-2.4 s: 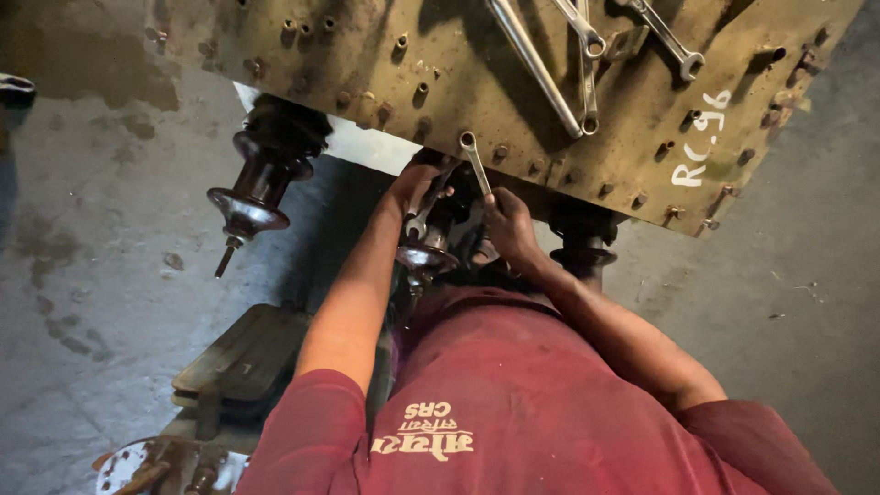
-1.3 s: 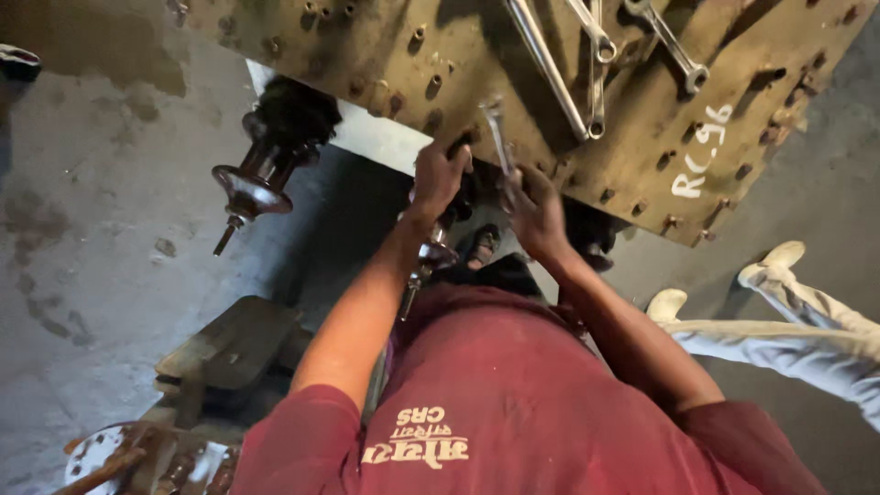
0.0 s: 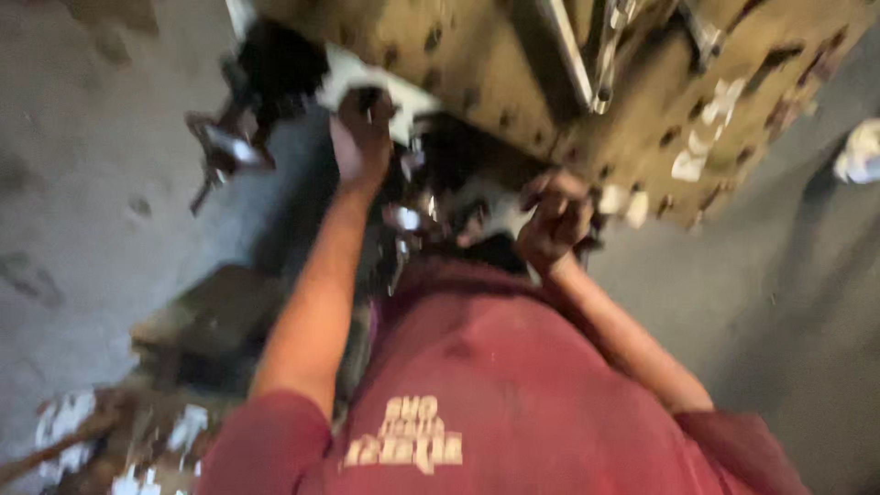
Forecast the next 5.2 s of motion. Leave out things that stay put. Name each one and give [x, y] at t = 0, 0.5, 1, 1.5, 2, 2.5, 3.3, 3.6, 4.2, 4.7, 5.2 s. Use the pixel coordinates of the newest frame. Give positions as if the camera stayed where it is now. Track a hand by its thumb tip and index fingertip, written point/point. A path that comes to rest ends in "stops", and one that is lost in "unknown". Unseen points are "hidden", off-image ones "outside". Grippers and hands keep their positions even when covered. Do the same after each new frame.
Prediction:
long double-ended ring spanner: [567, 206] [483, 158] [548, 213] [553, 212] [558, 217] [571, 217] [510, 183] [502, 180] [498, 194] [481, 186] [466, 170]
open-ended steel spanner: hidden hidden hidden [401, 200] [430, 218] [464, 171] hidden hidden [458, 197] hidden hidden
left hand: [389, 95]/[383, 99] [410, 103]/[401, 100] outside [420, 130]/[427, 154] [443, 172]/[452, 168] [477, 128]/[483, 122] [476, 125]/[489, 120] [475, 131]/[490, 116] [477, 118]/[495, 117] [495, 119]/[499, 126] [491, 107]/[477, 144]
right hand: [534, 181]/[524, 189] [484, 174]/[483, 185] [545, 228]/[536, 239] [556, 231]/[542, 239] [561, 232]/[552, 232] [569, 235]/[559, 237] [512, 193]/[509, 198] [503, 195]/[499, 198] [492, 201]/[486, 204] [476, 196]/[465, 207] [470, 170]/[455, 202]

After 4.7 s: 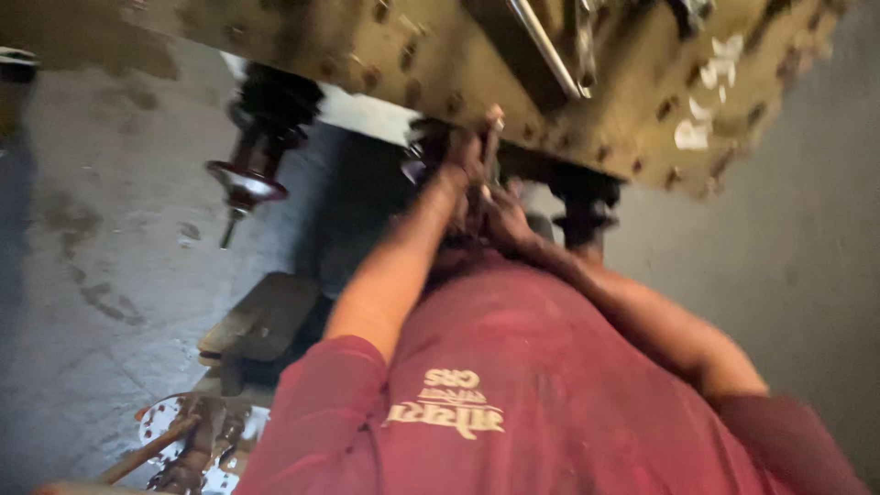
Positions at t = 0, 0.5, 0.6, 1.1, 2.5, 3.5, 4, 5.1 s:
long double-ended ring spanner: [488, 176] [472, 162] [468, 160] [466, 158] [465, 168] [541, 167] [474, 173] [487, 176]
left hand: [492, 108]/[498, 114] [487, 97]/[479, 135] [484, 97]/[474, 134] [479, 104]/[475, 134] [481, 140]/[470, 162] [472, 115]/[482, 121] [475, 112]/[484, 112] [471, 100]/[484, 98]
right hand: [485, 187]/[476, 199] [475, 162]/[465, 196] [472, 159]/[459, 191] [469, 153]/[453, 174] [475, 179]/[475, 175] [556, 182]/[556, 193] [472, 190]/[462, 193] [492, 175]/[480, 185]

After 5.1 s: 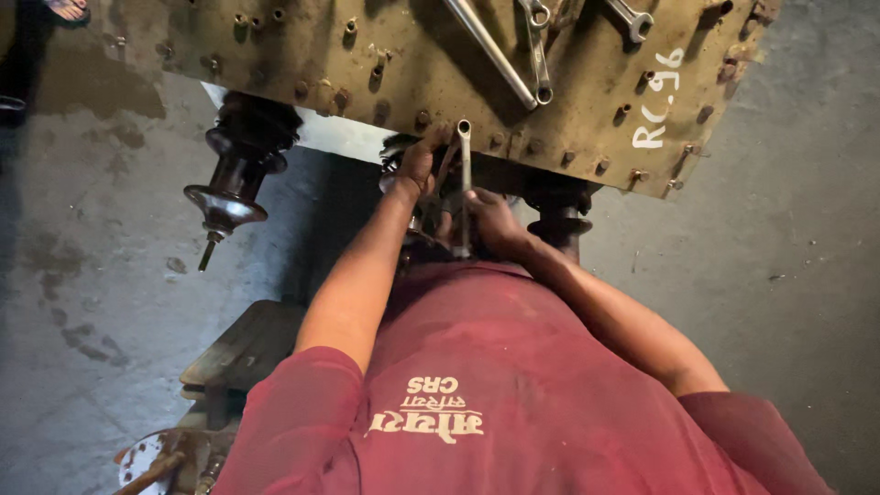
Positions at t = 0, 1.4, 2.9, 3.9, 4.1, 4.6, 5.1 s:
long double-ended ring spanner: [465, 190] [478, 181] [406, 108] [405, 106] [407, 104] [415, 108] [413, 108]
open-ended steel spanner: [443, 172] [444, 168] [470, 162] [466, 160] [465, 160] [476, 160] [473, 164]
left hand: [444, 119]/[457, 118] [443, 123]/[454, 123] [462, 107]/[475, 101] [457, 97]/[470, 81] [452, 92]/[466, 81] [469, 107]/[478, 85] [461, 106]/[473, 85]
right hand: [469, 189]/[459, 199] [481, 188]/[481, 181] [410, 110]/[403, 99] [397, 106]/[409, 101] [401, 105]/[411, 99] [412, 108]/[413, 100] [411, 108]/[410, 102]

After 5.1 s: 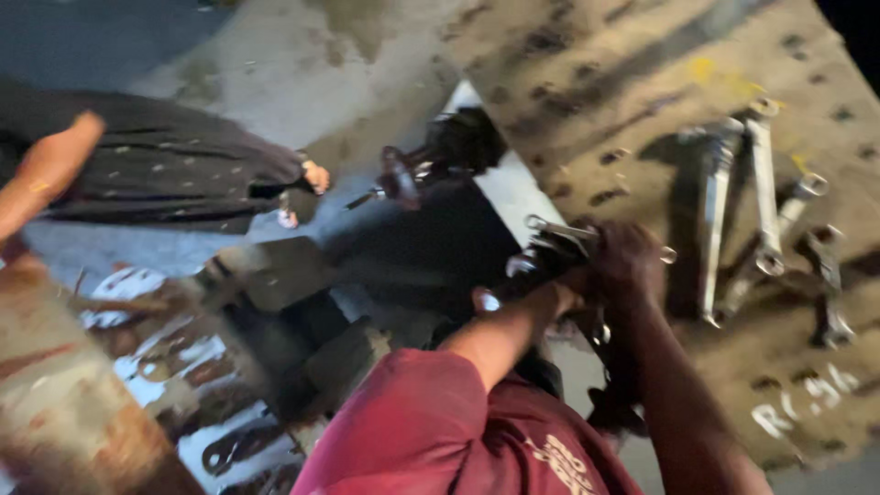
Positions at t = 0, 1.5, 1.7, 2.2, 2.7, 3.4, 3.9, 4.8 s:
left hand: [630, 264]/[651, 257] [621, 268]/[642, 266] [621, 270]/[640, 269] [623, 270]/[642, 269] [622, 273]/[640, 273] stops

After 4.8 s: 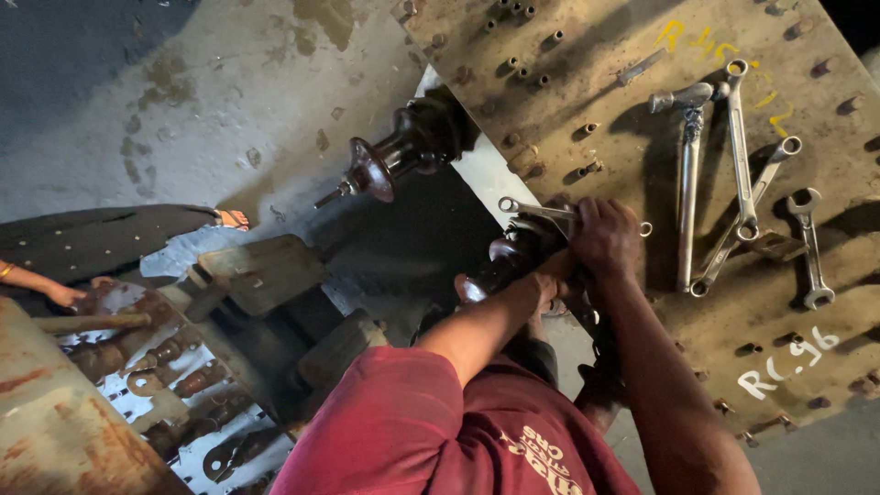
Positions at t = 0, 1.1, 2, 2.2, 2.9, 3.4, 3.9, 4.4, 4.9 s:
long double-ended ring spanner: [576, 217] [562, 219] [550, 217] [549, 216] [548, 212] [556, 202] [548, 201] [638, 325] [586, 335]
open-ended steel spanner: hidden hidden hidden hidden hidden hidden [527, 276] [532, 208] [540, 272]
left hand: [608, 254]/[623, 253] [588, 258]/[600, 258] [557, 258]/[566, 257] [559, 260]/[567, 260] [565, 261]/[573, 261] [579, 255]/[585, 255] [552, 266]/[557, 265] [575, 216]/[569, 203] [577, 263]/[567, 264]
right hand: [575, 213]/[582, 211] [563, 223]/[570, 210] [551, 216]/[556, 211] [550, 214]/[555, 210] [545, 213]/[546, 206] [548, 205]/[554, 197] [553, 213]/[553, 192] [634, 337]/[626, 335] [584, 342]/[574, 349]

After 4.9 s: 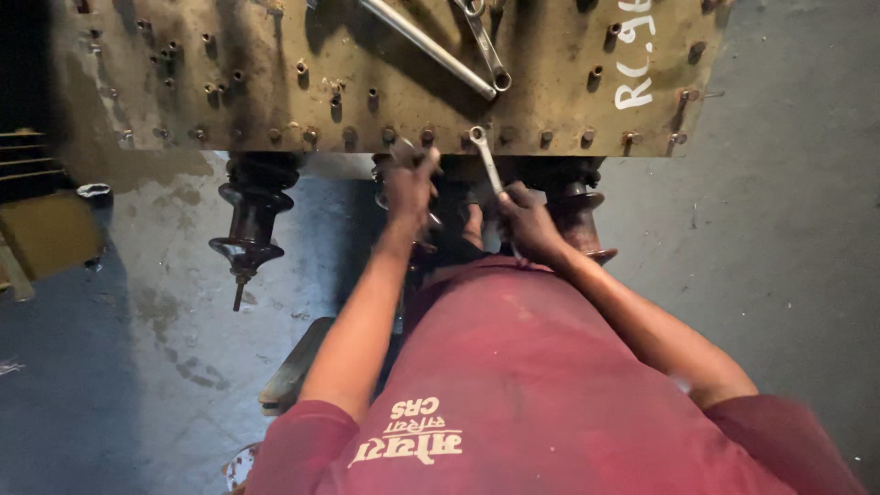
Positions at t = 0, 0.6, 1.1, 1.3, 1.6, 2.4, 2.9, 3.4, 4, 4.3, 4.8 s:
long double-ended ring spanner: [498, 190] [450, 199] [453, 194] [455, 193] [459, 187] [442, 180] [466, 197] [476, 198] [476, 196] [468, 204] [454, 194]
open-ended steel spanner: [417, 186] [435, 196] hidden hidden hidden hidden hidden [472, 195] [467, 186] [449, 186] [436, 183]
left hand: [430, 152]/[430, 159] [462, 157]/[466, 146] [464, 128]/[467, 144] [463, 129]/[464, 146] [462, 129]/[465, 146] [434, 120]/[436, 144] [476, 216]/[476, 233] [473, 177]/[478, 186] [460, 157]/[467, 168] [452, 158]/[454, 172] [429, 136]/[446, 152]
right hand: [502, 196]/[503, 208] [449, 197]/[438, 200] [459, 183]/[446, 220] [461, 181]/[450, 219] [460, 181]/[452, 218] [454, 162]/[447, 199] [472, 199]/[470, 235] [481, 191]/[479, 230] [480, 189]/[478, 230] [477, 189]/[470, 224] [473, 186]/[459, 195]

